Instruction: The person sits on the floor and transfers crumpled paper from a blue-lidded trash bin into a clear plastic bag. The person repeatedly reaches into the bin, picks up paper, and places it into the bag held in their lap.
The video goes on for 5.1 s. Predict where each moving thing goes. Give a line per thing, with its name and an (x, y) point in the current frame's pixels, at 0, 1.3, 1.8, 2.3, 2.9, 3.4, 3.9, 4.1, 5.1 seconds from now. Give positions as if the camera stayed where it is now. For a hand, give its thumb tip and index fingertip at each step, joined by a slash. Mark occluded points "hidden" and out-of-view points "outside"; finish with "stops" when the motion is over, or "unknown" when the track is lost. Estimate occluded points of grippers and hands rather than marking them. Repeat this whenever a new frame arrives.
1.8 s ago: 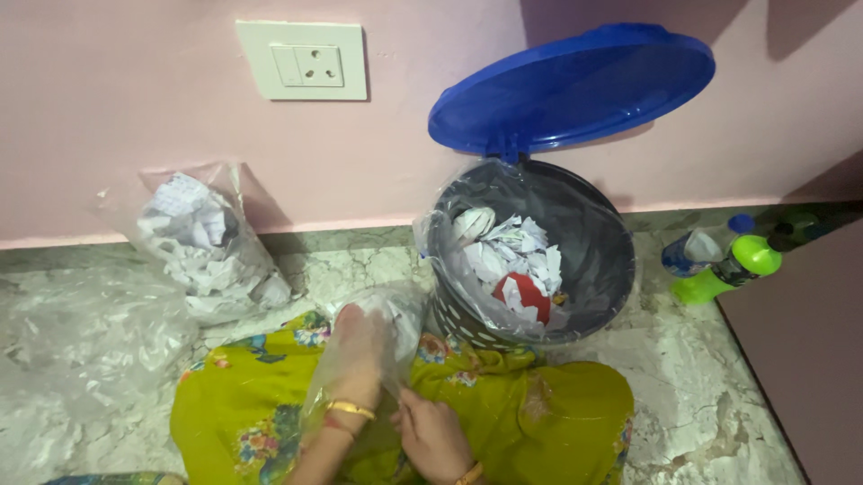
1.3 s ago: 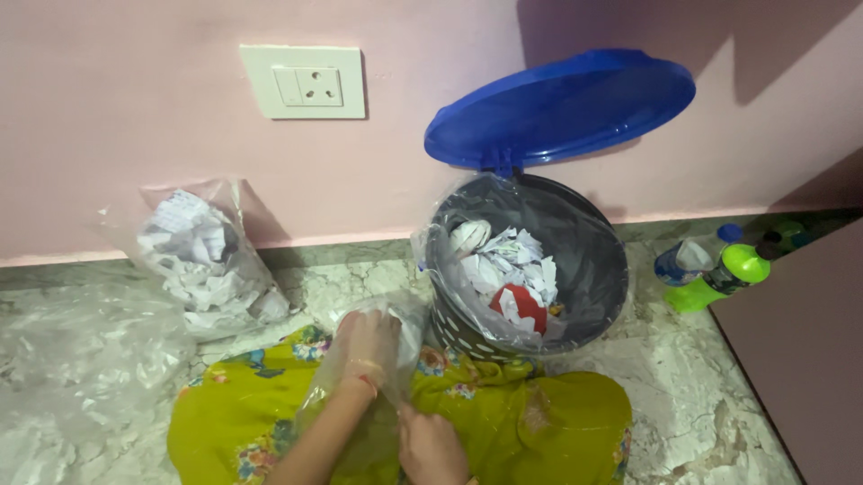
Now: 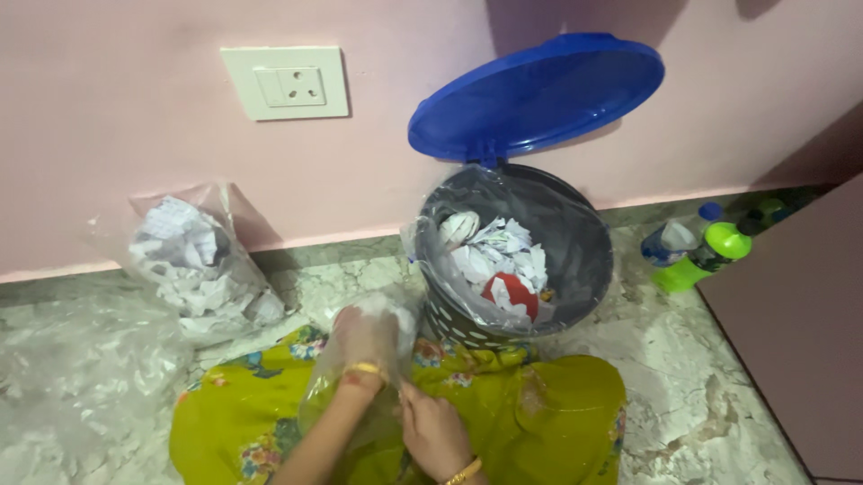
clear plastic bag: (364, 356) (362, 357) (358, 349) (316, 334) (337, 359) (339, 351) (335, 350) (346, 345) (355, 343)
left hand: (386, 335)/(384, 334) (390, 347)/(383, 342) (383, 315)/(373, 311) (326, 334)/(325, 322) (353, 360)/(350, 317) (357, 341)/(360, 310) (341, 332)/(341, 300) (343, 335)/(341, 302) (350, 352)/(354, 326)
right hand: (406, 404)/(397, 381) (395, 415)/(405, 368) (351, 399)/(383, 370) (319, 326)/(311, 308) (351, 399)/(338, 362) (349, 388)/(338, 361) (347, 392)/(333, 369) (361, 385)/(355, 357) (417, 351)/(418, 330)

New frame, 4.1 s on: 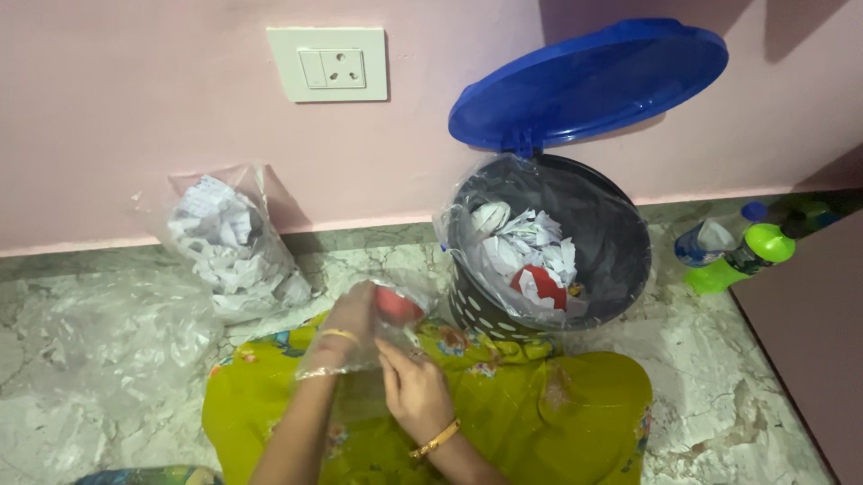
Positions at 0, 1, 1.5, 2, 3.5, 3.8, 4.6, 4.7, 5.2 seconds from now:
clear plastic bag: (372, 331) (384, 330) (406, 350) (406, 345) (397, 342) (397, 341) (403, 349) (404, 348) (407, 356)
left hand: (368, 322)/(367, 290) (379, 338)/(384, 313) (465, 291)/(463, 284) (500, 255)/(504, 243) (501, 276)/(510, 259) (498, 251)/(502, 243) (501, 285)/(510, 267) (499, 284)/(508, 269) (504, 252)/(513, 244)
right hand: (389, 371)/(383, 343) (445, 341)/(446, 319) (453, 347)/(450, 328) (461, 349)/(457, 334) (460, 351)/(455, 340) (458, 345)/(454, 340) (460, 352)/(456, 338) stops

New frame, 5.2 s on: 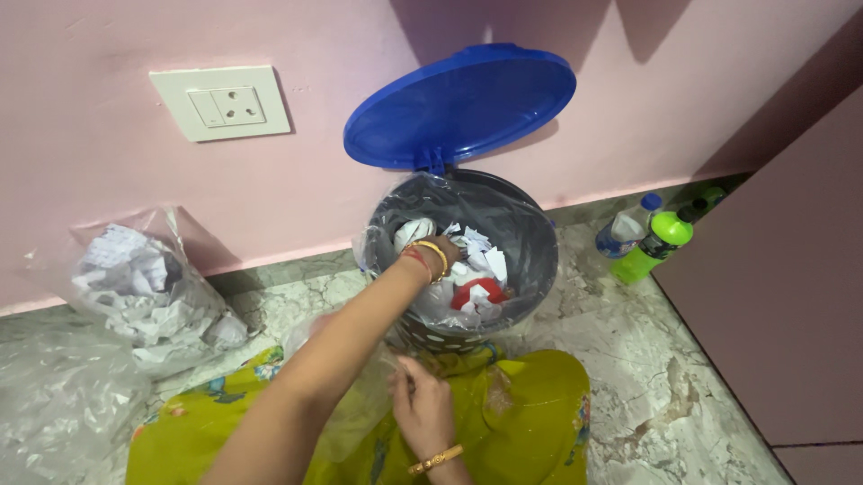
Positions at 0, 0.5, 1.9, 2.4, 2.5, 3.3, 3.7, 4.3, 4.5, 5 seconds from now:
clear plastic bag: (344, 380) (343, 381) (338, 386) (329, 367) (328, 361) (325, 363) (325, 373) (318, 366) (321, 359) (321, 350)
handful of white paper scraps: (461, 259) (445, 258) (342, 291) (341, 380) (345, 371) (320, 361) (317, 368) (314, 361) (315, 355) (327, 347)
red scrap piece: hidden hidden hidden (328, 330) (330, 323) (329, 325) (327, 325) (324, 315) stops
left hand: (443, 266)/(451, 258) (443, 260)/(449, 244) (340, 294)/(336, 291) (328, 385)/(320, 367) (322, 376)/(323, 359) (352, 416)/(332, 418) (359, 468)/(354, 467) (342, 462)/(342, 462) (338, 428)/(337, 419) (303, 374)/(277, 332)
right hand: (401, 372)/(395, 358) (396, 367)/(386, 355) (393, 358)/(387, 348) (386, 355)/(383, 347) (383, 356)/(376, 348) (384, 360)/(380, 348) (377, 373)/(375, 358) (366, 387)/(366, 368) (371, 382)/(376, 361) (380, 374)/(377, 351)

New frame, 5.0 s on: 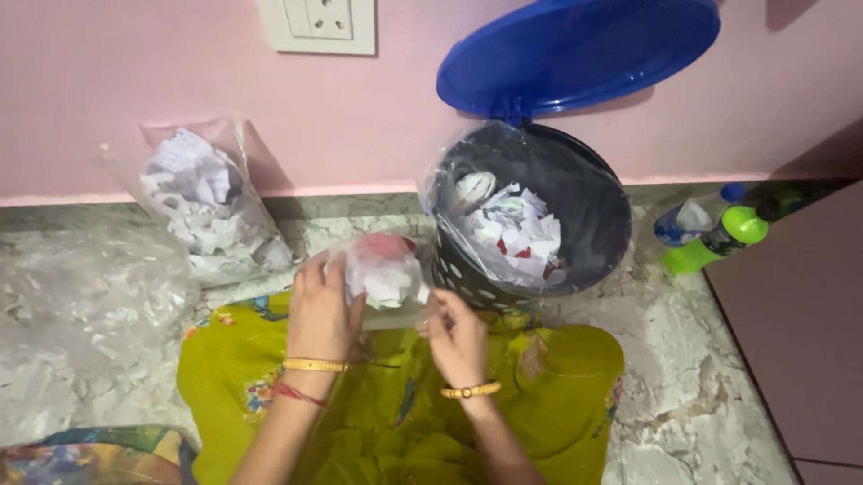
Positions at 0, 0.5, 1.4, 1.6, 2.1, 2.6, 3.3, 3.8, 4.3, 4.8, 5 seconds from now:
clear plastic bag: (378, 280) (374, 303) (364, 307) (360, 311) (368, 317) (386, 301) (385, 301) (377, 295) (383, 294) (374, 299) (372, 296)
handful of white paper scraps: (384, 279) (391, 306) (384, 316) (381, 317) (383, 333) (367, 270) hidden hidden hidden hidden hidden
red scrap piece: (386, 248) (391, 257) (399, 270) (395, 270) (399, 279) (404, 290) (391, 279) (384, 261) (394, 252) stops
left hand: (359, 300)/(341, 256) (408, 275)/(408, 272) (393, 288)/(384, 282) (398, 290)/(387, 285) (396, 282)/(392, 278) (397, 315)/(384, 271) (388, 292)/(385, 266) (404, 265)/(393, 264) (408, 266)/(401, 252) (412, 258)/(403, 266) (411, 251)/(406, 240)
right hand: (431, 313)/(428, 292) (414, 332)/(415, 318) (409, 330)/(404, 308) (405, 325)/(407, 307) (411, 323)/(416, 295) (427, 314)/(429, 287) (428, 319)/(424, 295) (404, 331)/(399, 323) (411, 318)/(449, 293) (420, 297)/(418, 272) (424, 294)/(419, 278)

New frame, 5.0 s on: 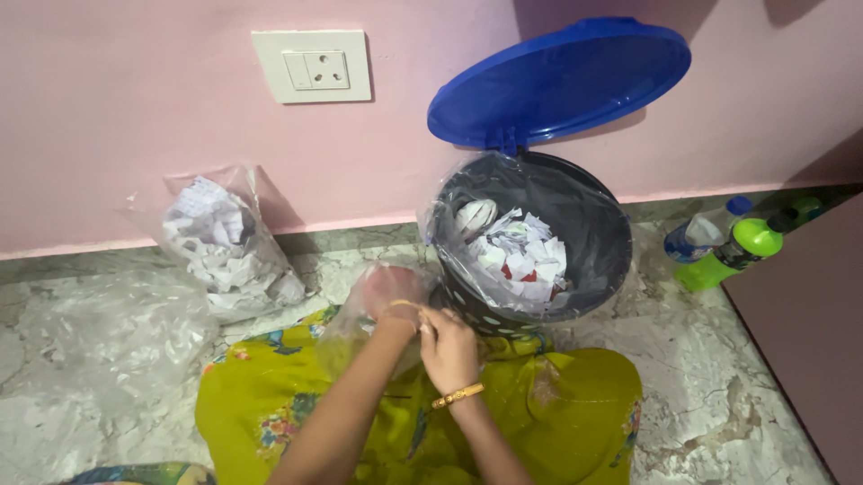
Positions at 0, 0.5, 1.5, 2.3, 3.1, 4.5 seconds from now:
clear plastic bag: (376, 327) (385, 321) (399, 313) (387, 273) (362, 278) (375, 280)
red scrap piece: (391, 284) (395, 281) (401, 276) (399, 283) (368, 293) (397, 308)
left hand: (414, 281)/(409, 270) (411, 299)/(407, 293) (422, 288)/(418, 282) (396, 291)/(382, 270) (361, 253)/(363, 248) (380, 293)/(381, 288)
right hand: (426, 324)/(421, 308) (402, 380)/(404, 353) (427, 358)/(422, 336) (420, 314)/(453, 279) (355, 318)/(358, 287) (392, 280)/(392, 279)

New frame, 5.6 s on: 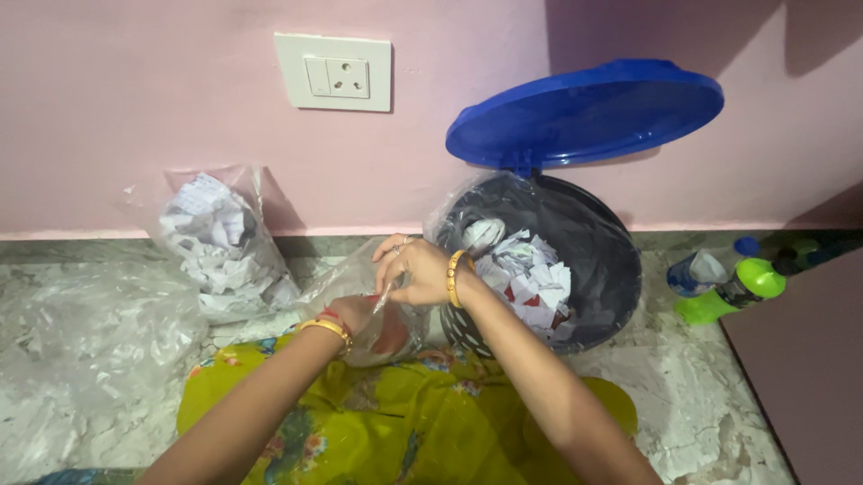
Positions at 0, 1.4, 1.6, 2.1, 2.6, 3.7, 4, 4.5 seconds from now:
clear plastic bag: (367, 304) (335, 347) (329, 368) (329, 355) (334, 359) (356, 362) (346, 367) (343, 367)
red scrap piece: (386, 330) (369, 334) (370, 331) (372, 326) (371, 330) (384, 326) stops
left hand: (379, 317)/(378, 310) (338, 347)/(347, 311) (345, 372)/(353, 325) (375, 359)/(385, 328) (369, 367)/(371, 337) (373, 335)/(369, 301) (371, 349)/(348, 314) (375, 367)/(373, 323)
right hand: (392, 298)/(384, 297) (366, 391)/(380, 310) (382, 395)/(387, 359) (352, 377)/(348, 358) (375, 412)/(375, 378) (372, 434)/(381, 389) (379, 425)/(401, 378) (383, 428)/(399, 380)

